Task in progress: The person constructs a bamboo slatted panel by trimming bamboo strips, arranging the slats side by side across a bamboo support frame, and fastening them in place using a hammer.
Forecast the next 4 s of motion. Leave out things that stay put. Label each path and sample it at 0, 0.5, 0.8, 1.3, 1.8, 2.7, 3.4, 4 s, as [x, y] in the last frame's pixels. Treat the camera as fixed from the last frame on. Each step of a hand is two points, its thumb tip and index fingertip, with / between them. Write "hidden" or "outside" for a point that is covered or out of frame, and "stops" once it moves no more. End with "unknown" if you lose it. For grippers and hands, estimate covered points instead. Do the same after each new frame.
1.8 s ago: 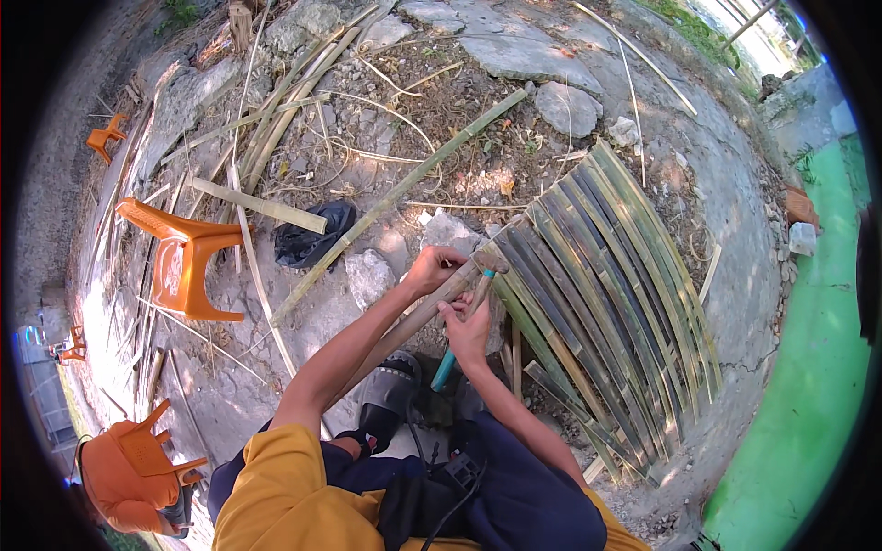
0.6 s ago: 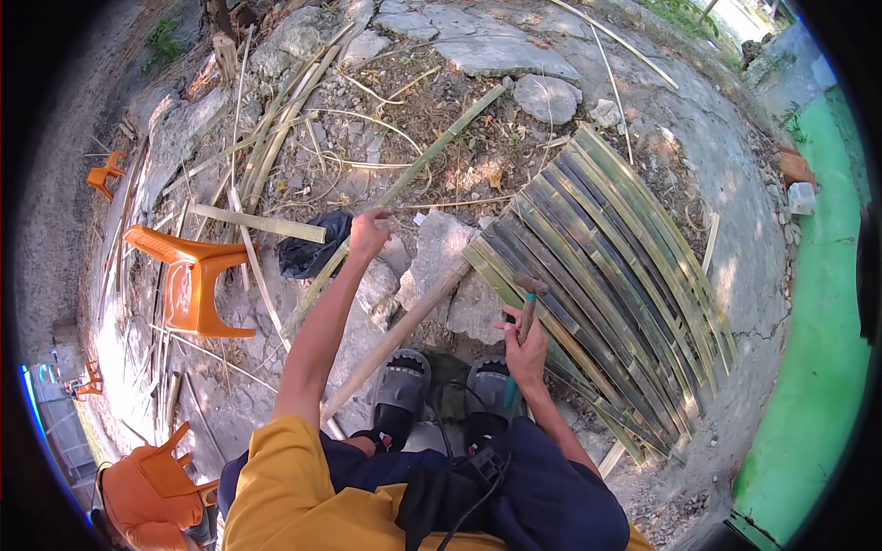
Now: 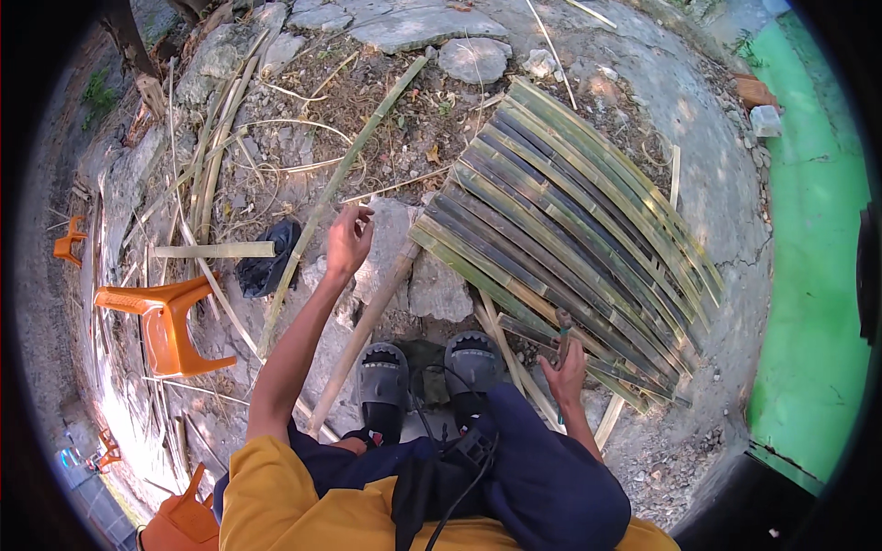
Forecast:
hammer with teal handle: [562, 351] [558, 338] [541, 329] [553, 334] [554, 332] [506, 308] [524, 328] [530, 326]
dark bamboo slat: [604, 366] [604, 366] [576, 352] [574, 351] [574, 352] [535, 337] stops
left hand: [369, 221]/[368, 210] [484, 307]/[475, 302] [446, 272]/[445, 269] [418, 260]/[402, 248] [417, 260]/[403, 246] [407, 252]/[396, 242] [419, 259]/[405, 237] [424, 257]/[408, 236]
right hand: [542, 357]/[559, 343] [540, 343]/[552, 334] [523, 335]/[539, 322] [538, 339]/[552, 325] [533, 338]/[552, 326] [490, 314]/[507, 299] [505, 331]/[523, 321] [509, 330]/[530, 321]

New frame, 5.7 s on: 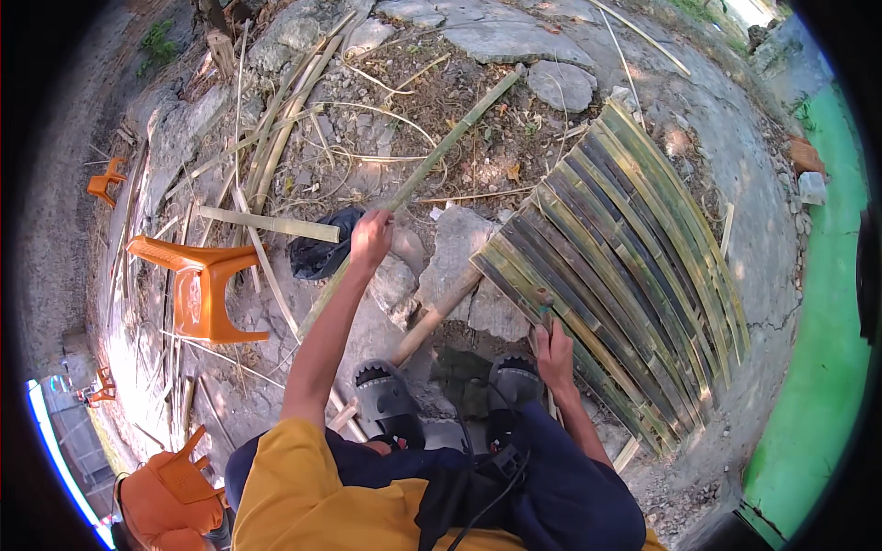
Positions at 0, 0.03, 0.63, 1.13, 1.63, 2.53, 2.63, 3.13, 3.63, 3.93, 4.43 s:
hammer with teal handle: [550, 337] [553, 339] [560, 359] [550, 361] [548, 362] [547, 362] [547, 361] [546, 362] [545, 359] [545, 357] [544, 340]
left hand: [390, 221]/[391, 213] [389, 218]/[389, 210] [349, 227]/[350, 221] [464, 348]/[466, 341] [467, 347]/[475, 338] [472, 353]/[477, 347] [475, 356]/[480, 350] [479, 358]/[479, 353] [493, 355]/[495, 349] [485, 348]/[482, 343] [500, 299]/[503, 300]
right hand: [541, 323]/[545, 326] [544, 326]/[548, 329] [553, 346]/[556, 348] [539, 349]/[545, 351] [537, 351]/[543, 354] [537, 351]/[543, 352] [536, 351]/[542, 351] [534, 352]/[541, 351] [533, 347]/[541, 348] [533, 345]/[540, 347] [520, 331]/[535, 330]

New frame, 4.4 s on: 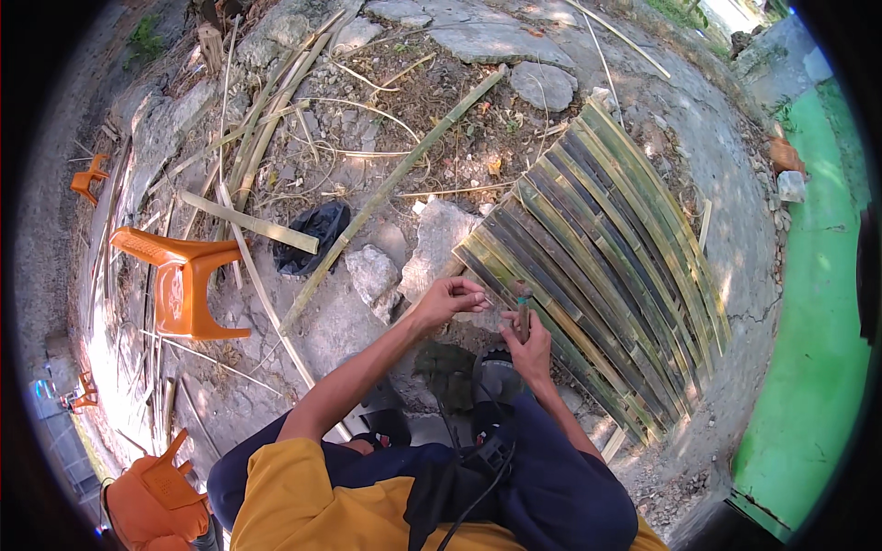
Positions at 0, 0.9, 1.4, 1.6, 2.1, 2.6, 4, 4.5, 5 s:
hammer with teal handle: [525, 331] [499, 259] [491, 256] [496, 255] [501, 257] [492, 260] [500, 304] stops
left hand: [480, 291]/[483, 292] [444, 254]/[440, 237] [466, 267]/[457, 245] [468, 270]/[461, 245] [471, 270]/[462, 244] [468, 269]/[463, 244] [468, 258]/[464, 255] stops
right hand: [501, 322]/[516, 321] [473, 256]/[491, 248] [470, 255]/[485, 243] [474, 253]/[489, 242] [477, 259]/[494, 248] [470, 257]/[484, 244] [488, 288]/[489, 281] stops

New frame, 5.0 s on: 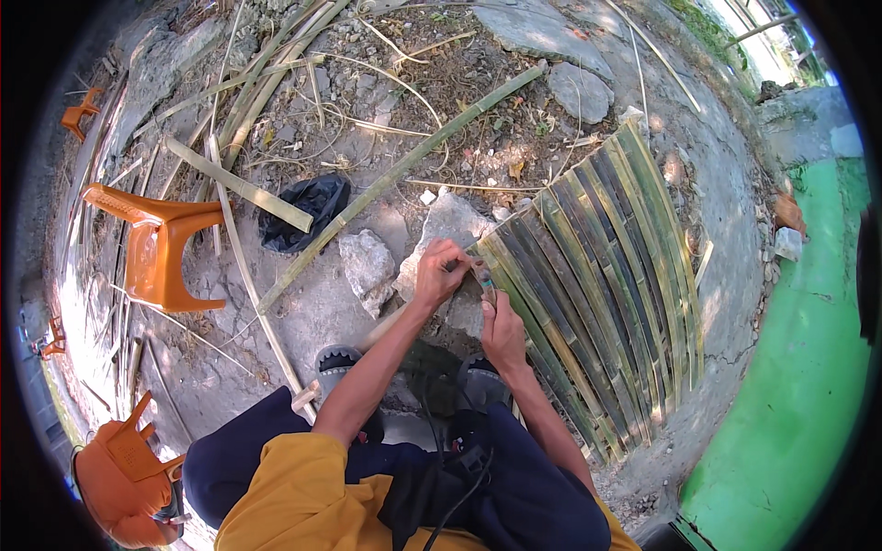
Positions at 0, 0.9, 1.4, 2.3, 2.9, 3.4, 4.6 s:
hammer with teal handle: [496, 311] [499, 309] [497, 307] [497, 308] [499, 308] [515, 321] [504, 311]
left hand: [464, 257]/[463, 256] [466, 256]/[460, 256] [465, 256]/[463, 256] [467, 255]/[462, 256] [469, 257]/[462, 256] [474, 265]/[462, 241] [483, 273]/[477, 234]
right hand: [486, 299]/[489, 290] [488, 296]/[491, 288] [487, 297]/[493, 289] [484, 293]/[491, 293] [485, 292]/[492, 295] [497, 309]/[510, 311] [489, 297]/[494, 294]

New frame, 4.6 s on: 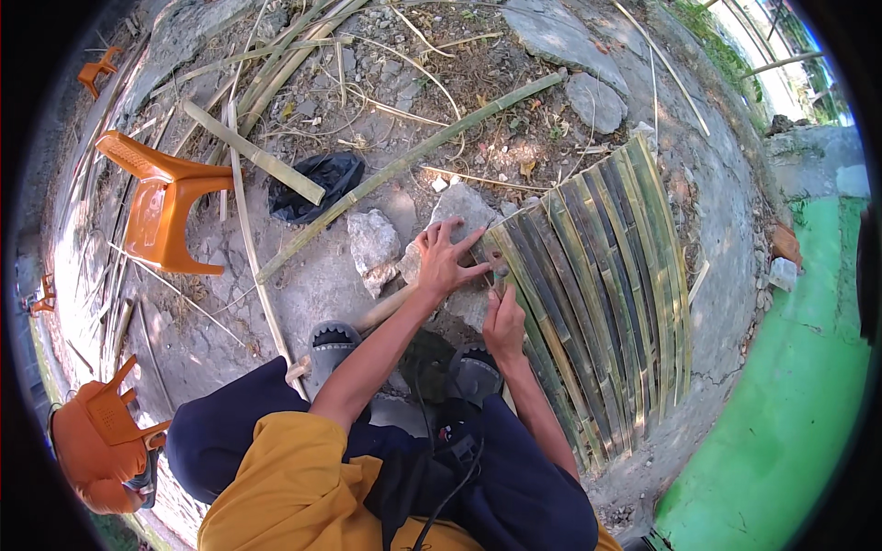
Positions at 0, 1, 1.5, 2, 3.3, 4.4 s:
hammer with teal handle: [502, 306] [498, 302] [508, 311] [527, 324] stops
left hand: [485, 268]/[482, 228] [484, 266]/[481, 228] [483, 266]/[477, 224] [469, 262]/[461, 236] stops
right hand: [489, 290]/[494, 288] [485, 289]/[492, 287] [500, 294]/[505, 289] [511, 313]/[522, 311] stops

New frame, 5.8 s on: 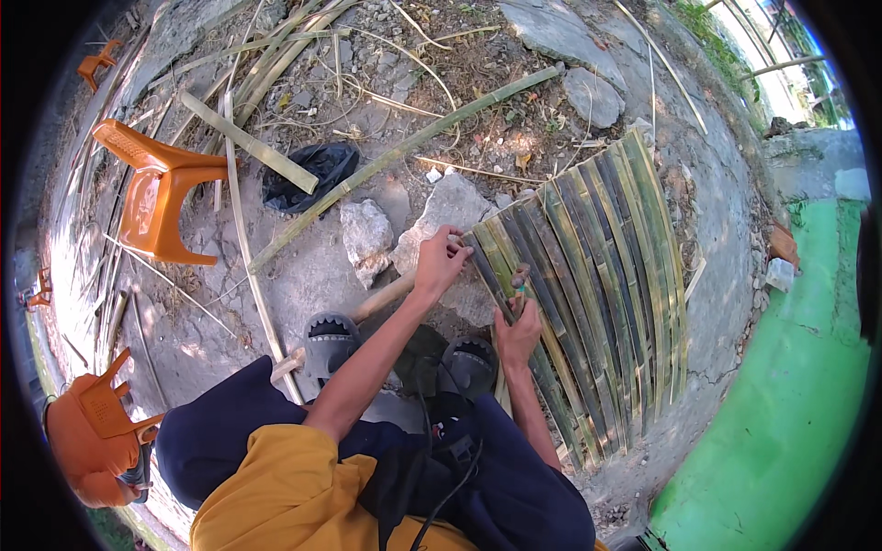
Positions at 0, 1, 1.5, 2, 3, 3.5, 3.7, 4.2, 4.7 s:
hammer with teal handle: [517, 318] [520, 312] [523, 313] [526, 296] [523, 285] [527, 280] [524, 278] [526, 279] [584, 290]
dark bamboo slat: [533, 366] [532, 365] [533, 357] [530, 347] [526, 340] [527, 345] [522, 345] [526, 347] [529, 358]
left hand: [468, 245]/[461, 232] [486, 252]/[470, 227] [509, 285]/[526, 257] [515, 297]/[539, 275] [517, 305]/[539, 282] [513, 305]/[533, 287] [515, 306]/[534, 288] [515, 305]/[528, 289] [514, 299]/[541, 274]
right hand: [498, 306]/[516, 301] [500, 303]/[519, 298] [501, 300]/[525, 296] [514, 287]/[518, 272] [501, 284]/[504, 271] [503, 284]/[511, 276] [503, 281]/[509, 269] [505, 277]/[509, 263] [580, 259]/[570, 254]

